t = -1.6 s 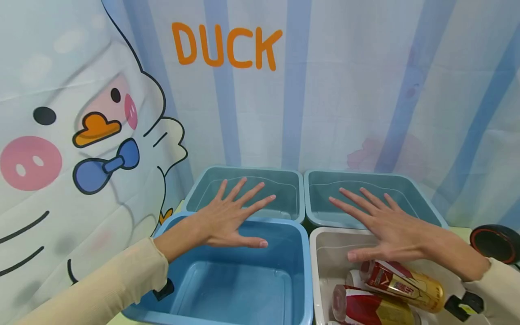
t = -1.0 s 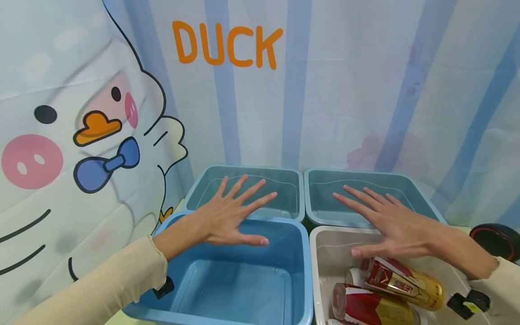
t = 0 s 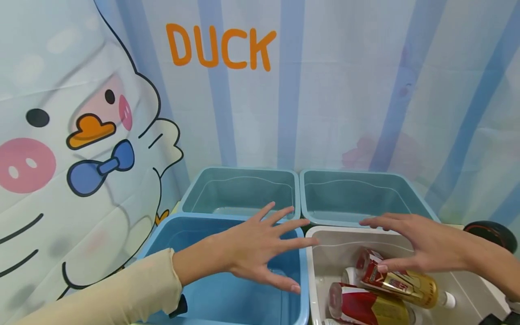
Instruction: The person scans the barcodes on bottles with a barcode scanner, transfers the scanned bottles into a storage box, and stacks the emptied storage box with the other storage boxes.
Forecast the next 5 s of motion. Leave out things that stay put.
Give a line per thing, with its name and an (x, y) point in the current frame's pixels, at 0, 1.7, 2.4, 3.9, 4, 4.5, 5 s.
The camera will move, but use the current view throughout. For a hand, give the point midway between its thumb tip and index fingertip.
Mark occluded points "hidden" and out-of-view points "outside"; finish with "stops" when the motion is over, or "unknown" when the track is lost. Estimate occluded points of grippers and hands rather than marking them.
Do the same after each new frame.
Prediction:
red and gold labeled bottle of amber tea: (401, 280) (400, 279) (396, 276) (398, 259) (398, 259) (401, 258) (409, 249)
left hand: (304, 254) (318, 324) stops
right hand: (358, 237) (393, 269) (393, 268) (383, 233) (380, 235) (375, 235) (382, 219)

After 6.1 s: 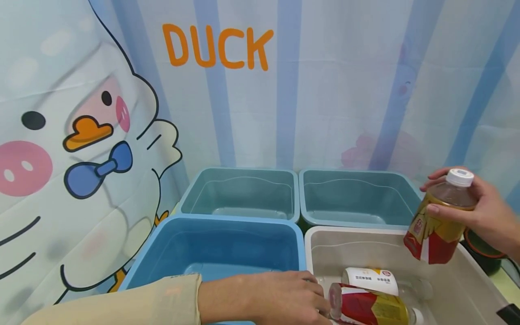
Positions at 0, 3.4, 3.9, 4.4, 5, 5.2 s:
red and gold labeled bottle of amber tea: (440, 219) (491, 229) (486, 217) (481, 205) (465, 188) (449, 185)
right hand: (411, 189) (473, 190) unknown

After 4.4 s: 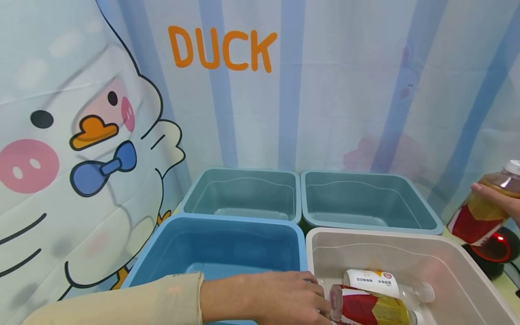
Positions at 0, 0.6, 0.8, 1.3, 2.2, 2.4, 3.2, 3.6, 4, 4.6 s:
red and gold labeled bottle of amber tea: (483, 208) (467, 191) (450, 187) (409, 185) (364, 196) (363, 197) (343, 215) stops
right hand: (482, 176) (439, 164) (420, 164) (370, 174) (327, 199) (327, 200) (327, 202) (329, 206) (338, 213) (358, 229)

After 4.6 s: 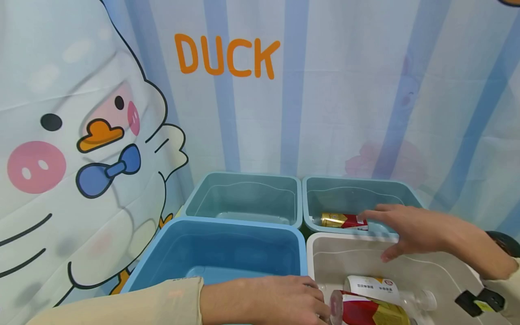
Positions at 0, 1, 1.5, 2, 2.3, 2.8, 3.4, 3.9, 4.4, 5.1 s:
red and gold labeled clear bottle: (374, 312) (374, 312) (374, 312) (374, 312) (377, 310) (379, 298) (376, 280) (376, 281) (372, 278) (378, 267)
right hand: (358, 235) (361, 287) (363, 302) (364, 303) (367, 301) (369, 287) (367, 269) (370, 264) (370, 254) (374, 239)

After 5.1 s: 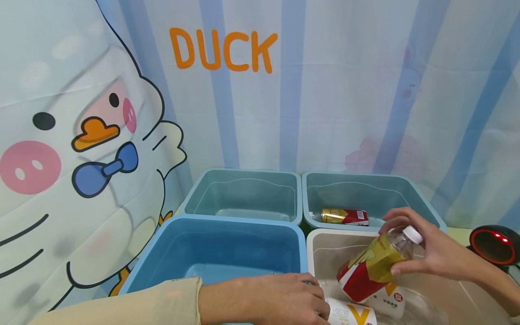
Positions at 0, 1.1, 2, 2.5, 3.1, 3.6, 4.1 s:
red and gold labeled clear bottle: (379, 265) (405, 240) (416, 216) (427, 205) (444, 191) (456, 189) (466, 186)
right hand: (375, 235) (388, 209) (397, 185) (411, 176) (424, 161) (437, 159) (453, 157)

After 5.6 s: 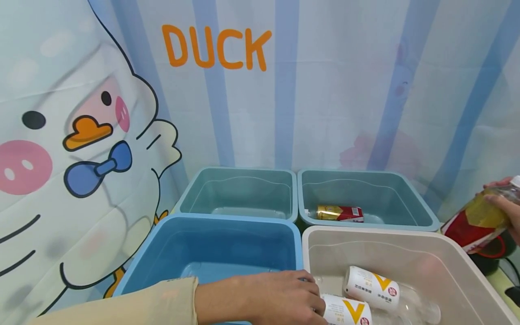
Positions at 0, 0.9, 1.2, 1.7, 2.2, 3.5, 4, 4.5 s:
red and gold labeled clear bottle: (483, 220) (485, 224) (487, 218) (484, 203) (467, 185) (391, 184) (363, 191) (353, 196)
right hand: (465, 189) (468, 193) (470, 188) (467, 174) (449, 159) (350, 169) (326, 182) (315, 192)

